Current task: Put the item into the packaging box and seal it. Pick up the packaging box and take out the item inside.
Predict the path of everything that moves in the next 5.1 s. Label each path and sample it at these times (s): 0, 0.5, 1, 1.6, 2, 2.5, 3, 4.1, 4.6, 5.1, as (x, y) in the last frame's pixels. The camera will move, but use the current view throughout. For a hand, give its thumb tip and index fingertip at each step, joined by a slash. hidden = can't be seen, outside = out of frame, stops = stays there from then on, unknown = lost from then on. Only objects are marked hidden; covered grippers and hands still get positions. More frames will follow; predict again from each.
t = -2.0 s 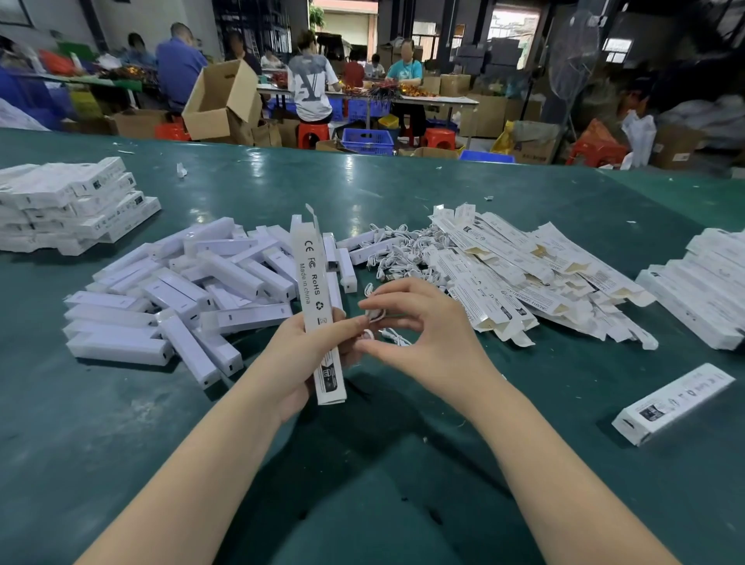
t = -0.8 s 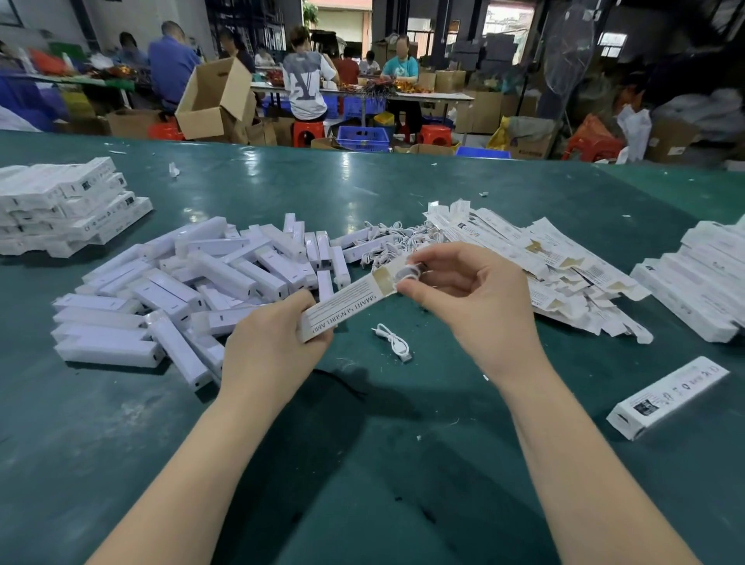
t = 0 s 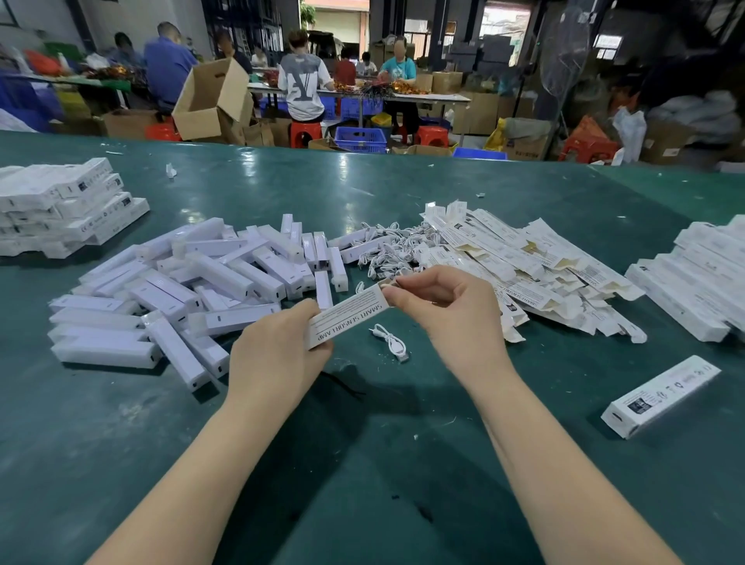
white printed packaging box: (343, 317) (344, 309) (343, 310) (337, 310) (336, 312) (340, 311) (341, 311) (343, 312) (392, 298) (532, 359)
left hand: (319, 334)/(311, 336) (330, 326)/(313, 337) (334, 332)/(325, 336) (330, 330)/(314, 338) (329, 329)/(313, 335) (333, 328)/(318, 334) (331, 329)/(322, 329) (321, 335)/(313, 327) (373, 331)/(364, 326) (361, 319)/(370, 320)
right hand: (381, 291)/(394, 288) (383, 278)/(364, 279) (384, 285)/(373, 279) (384, 278)/(383, 253) (383, 282)/(377, 262) (384, 281)/(375, 267) (383, 287)/(376, 266) (380, 286)/(376, 275) (422, 284)/(400, 256) (563, 343)/(514, 334)

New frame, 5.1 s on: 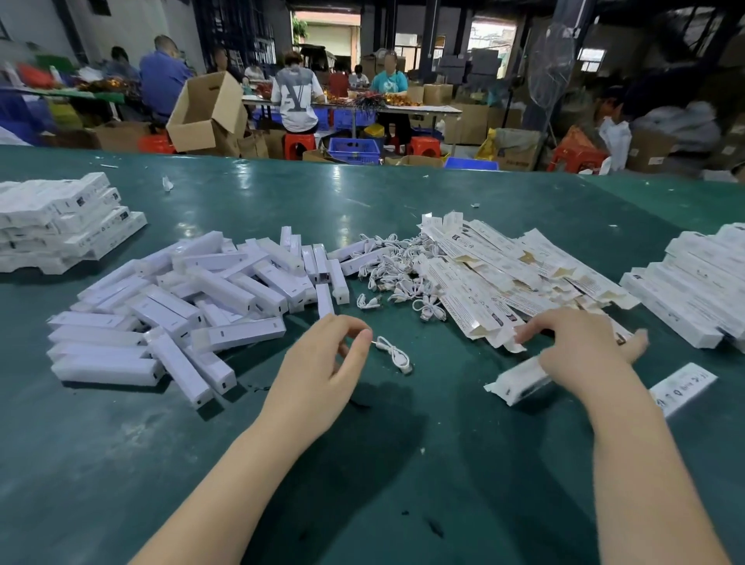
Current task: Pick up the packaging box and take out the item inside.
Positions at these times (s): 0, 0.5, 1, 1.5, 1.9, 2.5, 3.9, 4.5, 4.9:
white printed packaging box: (538, 370) (559, 379) stops
white printed packaging box: (456, 297) (456, 297) (454, 289) (293, 315) (296, 320) (279, 324) (286, 326) (303, 330) (300, 328)
left hand: (367, 333)/(375, 334) (262, 344)/(258, 312) (317, 340)/(334, 341) (292, 279)/(328, 293) (313, 289)/(329, 299) (300, 279)/(312, 295) (297, 279)/(327, 299) (307, 283)/(339, 312) (305, 282)/(335, 311)
right hand: (565, 352)/(516, 344) (519, 360)/(490, 350) (482, 315)/(464, 310) (367, 359)/(346, 357) (326, 384)/(335, 331) (350, 338)/(354, 337) (334, 370)/(356, 343) stops

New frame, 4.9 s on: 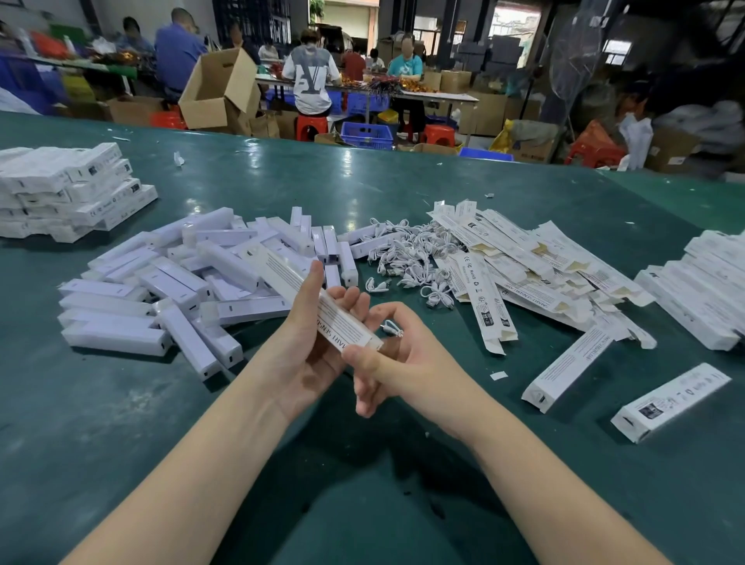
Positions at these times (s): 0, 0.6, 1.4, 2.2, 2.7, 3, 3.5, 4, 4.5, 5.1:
white printed packaging box: (312, 301) (337, 314) (284, 282) (330, 268) (359, 303) (357, 304) (366, 324) (369, 325) (371, 310) (340, 298)
white bar lamp: (246, 310) (246, 310) (275, 313) (466, 294) (491, 268) (476, 277) (473, 291) (485, 286) (426, 284) hidden
left hand: (316, 258)/(345, 290) (374, 294)/(374, 317) (242, 322)/(246, 312) (347, 290)/(322, 304) (356, 321)/(334, 322) (356, 321)/(332, 327) (357, 336)/(345, 331) (360, 342)/(355, 334) (357, 335)/(343, 340) (361, 314)/(359, 309)
right hand: (341, 352)/(361, 327) (339, 392)/(368, 330) (382, 347)/(390, 311) (431, 275)/(458, 283) (502, 244)/(517, 246) (483, 251)/(498, 255) (473, 265)/(482, 254) (475, 258)/(529, 258) (413, 288)/(391, 294) (397, 329)/(394, 328)

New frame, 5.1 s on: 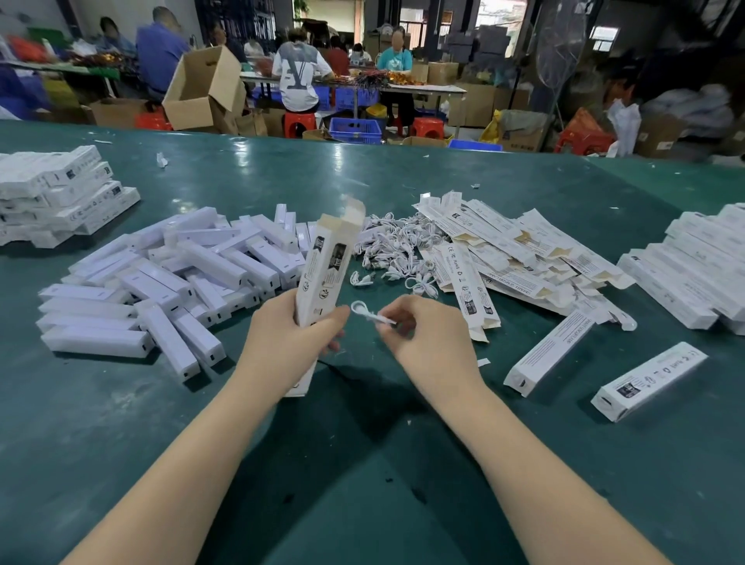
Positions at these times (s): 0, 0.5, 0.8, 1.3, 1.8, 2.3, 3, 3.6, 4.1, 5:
white printed packaging box: (320, 291) (320, 307) (322, 316) (323, 328) (353, 303) (355, 317) (354, 296) (345, 293) (347, 298) (351, 299)
coiled white cable: (374, 315) (359, 322) (360, 327) (366, 340) (417, 274) hidden hidden hidden hidden hidden
left hand: (342, 307)/(339, 302) (355, 321)/(350, 318) (352, 331)/(347, 327) (359, 348)/(355, 340) (328, 322)/(319, 323) (333, 332)/(328, 329) (340, 319)/(328, 322) (332, 319)/(327, 316) (329, 320)/(323, 318) (331, 317)/(321, 312)
right hand: (379, 320)/(376, 319) (363, 347)/(364, 333) (361, 348)/(358, 310) (358, 366)/(352, 322) (413, 273)/(416, 260) (396, 292)/(402, 293) (406, 289)/(392, 239) (374, 294)/(362, 265) (383, 279)/(384, 232) (361, 293)/(362, 250)

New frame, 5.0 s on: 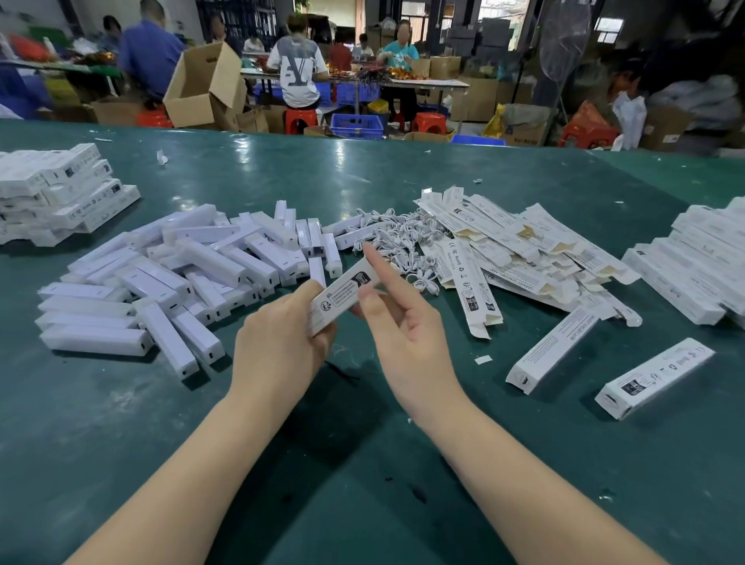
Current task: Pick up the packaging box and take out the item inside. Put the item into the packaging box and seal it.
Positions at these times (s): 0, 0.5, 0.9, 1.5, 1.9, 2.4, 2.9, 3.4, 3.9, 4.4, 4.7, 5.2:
white printed packaging box: (553, 348) (553, 348) (553, 348) (615, 366) (671, 339) (674, 354) (632, 351) stops
white printed packaging box: (341, 297) (395, 304) (490, 347) (573, 360) (633, 324) (652, 331) (619, 332) stops
white printed packaging box: (655, 377) (655, 377) (655, 377) (677, 362) (690, 358) (678, 377) (649, 376) stops
white printed packaging box: (470, 285) (470, 285) (470, 285) (470, 285) (470, 285) (470, 285) (461, 264) (295, 279) (283, 283) (282, 288) (274, 306) (276, 291)
left hand: (329, 314)/(319, 309) (386, 330)/(369, 329) (384, 327)/(387, 312) (374, 347)/(384, 348) (378, 353)/(386, 362) (352, 327)/(362, 329) (336, 313)/(349, 320) (309, 256)/(351, 278) (305, 260)/(332, 281) (323, 267)/(339, 276) (328, 285)/(337, 298) (288, 247)/(321, 281)
right hand: (358, 290)/(358, 247) (430, 308)/(387, 265) (499, 340)/(467, 343) (536, 332)/(561, 325) (557, 343)/(576, 325) (532, 322)/(587, 296) (484, 314)/(486, 296) (374, 331)/(360, 313) (336, 342)/(357, 325) (354, 340)/(361, 329) (358, 354)/(334, 350) (314, 356)/(334, 355)

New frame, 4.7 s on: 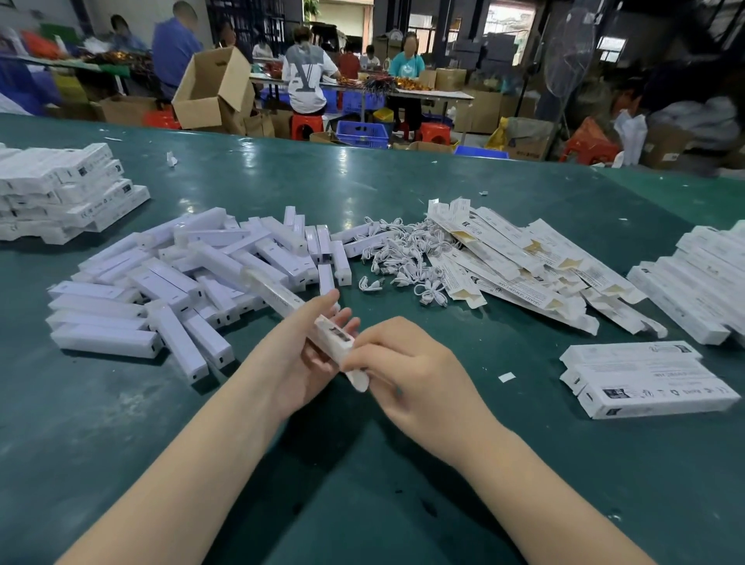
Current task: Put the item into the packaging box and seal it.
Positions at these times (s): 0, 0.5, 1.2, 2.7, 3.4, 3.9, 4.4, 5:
white printed packaging box: (303, 317) (304, 304) (291, 291) (298, 294) (339, 292) (278, 272) (304, 256) (340, 290)
white bar lamp: (327, 289) (327, 289) (327, 289) (327, 289) (327, 289) (327, 289) (347, 308) (464, 257)
left hand: (342, 294)/(349, 307) (306, 255)/(335, 289) (291, 253)/(321, 274) (318, 269)/(329, 302) (369, 306)/(364, 323) (272, 261)/(296, 280) (322, 279)/(299, 289) (336, 310)/(324, 306)
right hand: (371, 364)/(347, 359) (328, 365)/(349, 365) (334, 365)/(327, 350) (336, 358)/(357, 329) (321, 389)/(361, 314) (335, 349)/(329, 308) (358, 320)/(357, 296) (486, 246)/(470, 253)

